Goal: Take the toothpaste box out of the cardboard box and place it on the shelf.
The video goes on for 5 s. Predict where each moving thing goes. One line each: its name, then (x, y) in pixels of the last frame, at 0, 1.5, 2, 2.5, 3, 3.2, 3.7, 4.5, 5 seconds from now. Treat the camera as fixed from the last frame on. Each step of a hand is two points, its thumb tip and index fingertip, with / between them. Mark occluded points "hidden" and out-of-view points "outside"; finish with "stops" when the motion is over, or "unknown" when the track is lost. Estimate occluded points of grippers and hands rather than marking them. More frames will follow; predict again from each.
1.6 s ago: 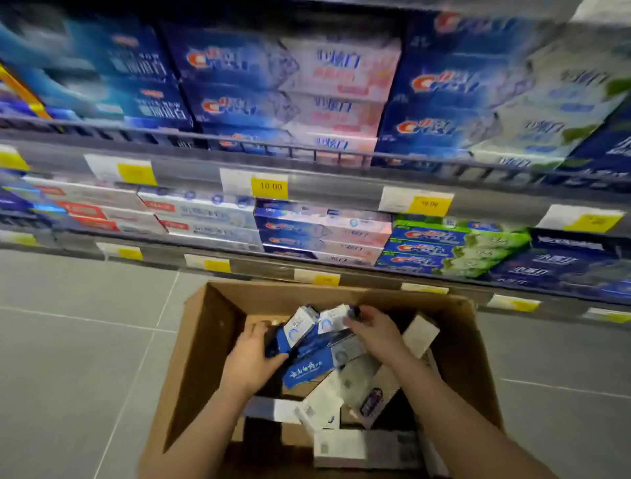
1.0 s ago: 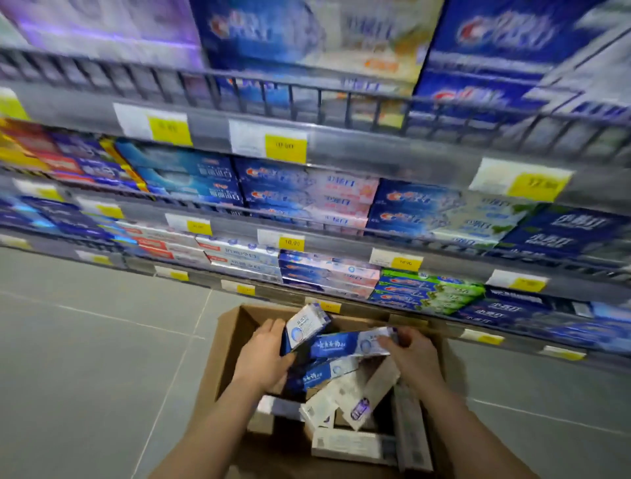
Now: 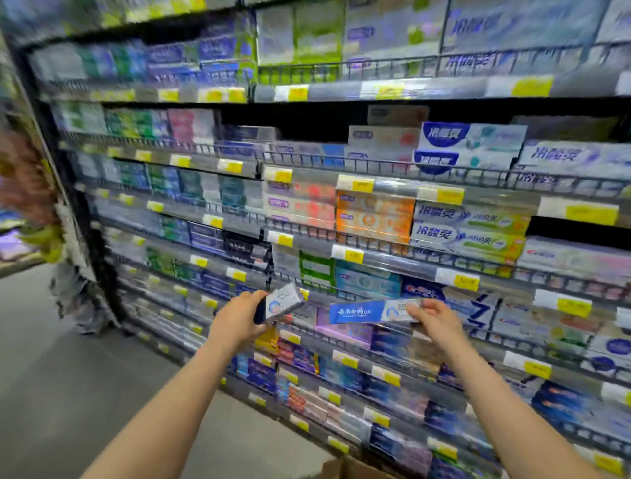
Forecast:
blue and white Yunnan Baiyao toothpaste box: (279, 303) (192, 146) (218, 150) (229, 149) (241, 152) stops
blue and white Yunnan Baiyao toothpaste box: (375, 311) (241, 141) (230, 140) (241, 129) (243, 134) stops
left hand: (267, 321)/(266, 295) (181, 154)/(181, 133) (202, 161)/(205, 140) (217, 147)/(213, 128) (221, 152)/(224, 144) (220, 152)/(224, 145) (263, 181)/(270, 178) (393, 413)/(397, 407) (407, 433)/(406, 427)
right hand: (408, 306)/(416, 304) (257, 133)/(269, 130) (233, 140)/(243, 129) (257, 137)/(265, 125) (257, 133)/(273, 123) (258, 134)/(276, 125) (287, 184)/(295, 177) outside (499, 470)/outside

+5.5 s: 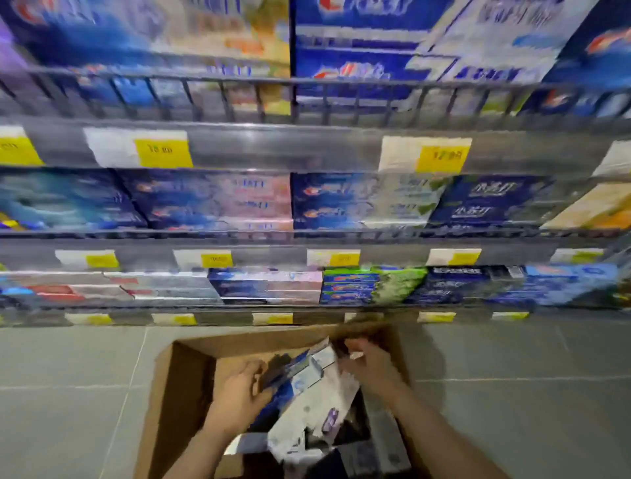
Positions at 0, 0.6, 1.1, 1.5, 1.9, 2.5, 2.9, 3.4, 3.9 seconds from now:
blue and white Yunnan Baiyao toothpaste box: (293, 389) (292, 390) (279, 387) (178, 367) hidden hidden hidden hidden hidden
blue and white Yunnan Baiyao toothpaste box: (304, 363) (306, 364) (317, 366) (368, 325) hidden hidden hidden hidden hidden
left hand: (275, 387)/(269, 367) (289, 394)/(284, 372) (279, 388)/(274, 365) (194, 366)/(182, 332) unknown
right hand: (337, 361)/(338, 349) (318, 361)/(324, 348) (330, 361)/(342, 350) (420, 291)/(426, 262) unknown

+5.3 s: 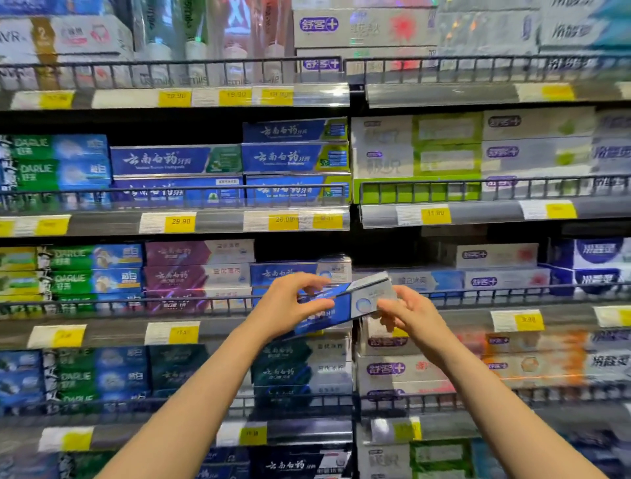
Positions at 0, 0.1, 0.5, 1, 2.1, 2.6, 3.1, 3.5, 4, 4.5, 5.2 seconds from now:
blue and white Yunnan Baiyao toothpaste box: (335, 305) (358, 293) (350, 258) (302, 250) stops
left hand: (333, 300)/(329, 281) (306, 278)/(304, 267) (281, 286)/(266, 256) (278, 289)/(266, 263) (468, 396)/(460, 383) outside outside outside outside outside outside
right hand: (379, 304)/(374, 297) (403, 299)/(397, 295) (385, 271)/(380, 264) (335, 254)/(347, 246) (537, 422)/(529, 425) outside outside outside outside outside outside

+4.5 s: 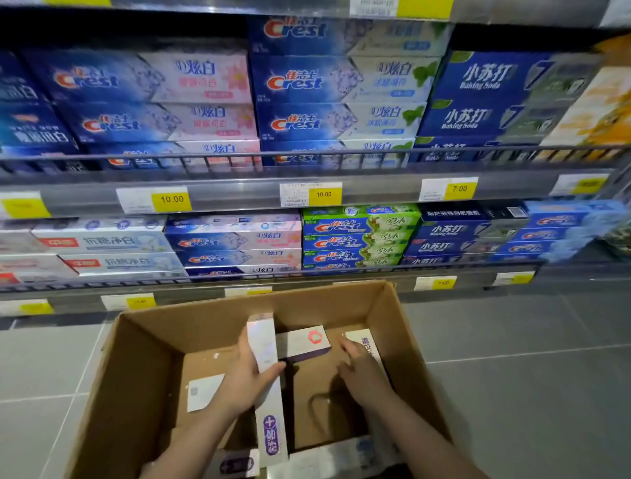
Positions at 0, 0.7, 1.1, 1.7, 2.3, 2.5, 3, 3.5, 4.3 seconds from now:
long white and blue Saky toothpaste box: (267, 389) (274, 384) (232, 324) hidden hidden hidden hidden hidden hidden
long white and blue Saky toothpaste box: (377, 390) (359, 394) (393, 339) hidden hidden hidden hidden hidden hidden
left hand: (288, 361)/(259, 320) (296, 359)/(267, 314) (282, 290)/(239, 204) unknown
right hand: (337, 357)/(335, 332) (335, 374)/(342, 341) (345, 313)/(361, 261) unknown

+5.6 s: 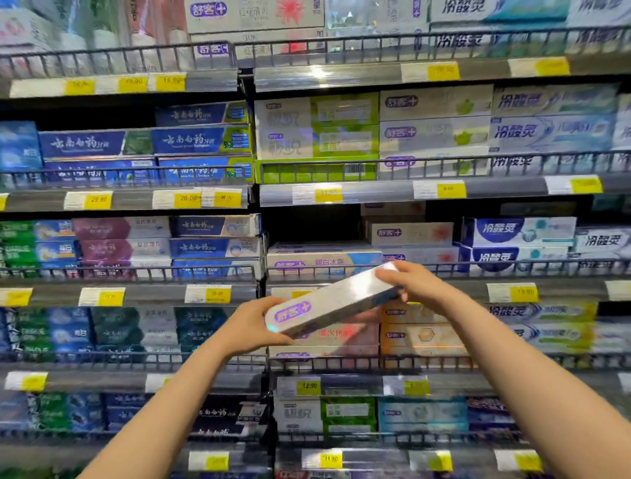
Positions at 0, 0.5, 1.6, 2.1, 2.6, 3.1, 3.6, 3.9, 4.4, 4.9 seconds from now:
long white and blue Saky toothpaste box: (333, 300) (351, 294) (372, 236) (339, 239) (325, 238) stops
left hand: (295, 339)/(292, 306) (302, 304)/(289, 306) (309, 269)/(299, 256) (302, 275)/(295, 254) (301, 277)/(296, 255) (397, 326)/(393, 309) outside outside outside outside
right hand: (374, 272)/(373, 276) (401, 289)/(400, 281) (411, 234)/(420, 231) (376, 234)/(388, 232) (370, 234)/(379, 231) (462, 326)/(461, 318) outside outside outside outside

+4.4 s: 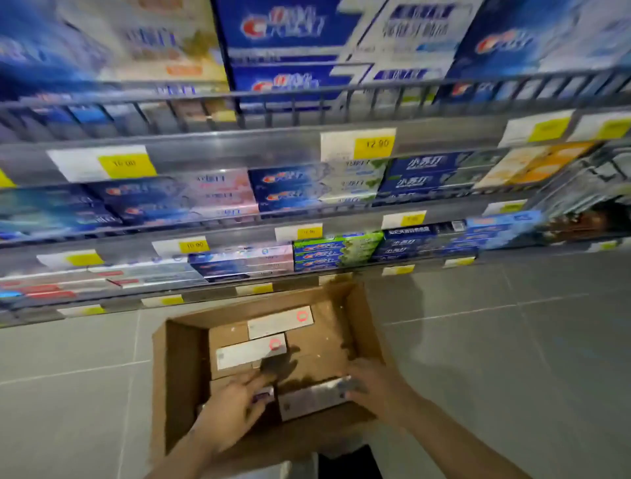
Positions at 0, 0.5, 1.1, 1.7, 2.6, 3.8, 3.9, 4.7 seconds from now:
long white and blue Saky toothpaste box: (318, 397) (309, 390) (299, 355) hidden hidden hidden hidden hidden
white Saky toothpaste box with red hexagon: (242, 400) (236, 405) (229, 377) hidden hidden hidden hidden hidden
left hand: (266, 391)/(278, 366) (280, 407)/(296, 381) (240, 380)/(233, 359) unknown
right hand: (343, 383)/(341, 373) (335, 391)/(310, 375) (315, 365)/(302, 337) unknown

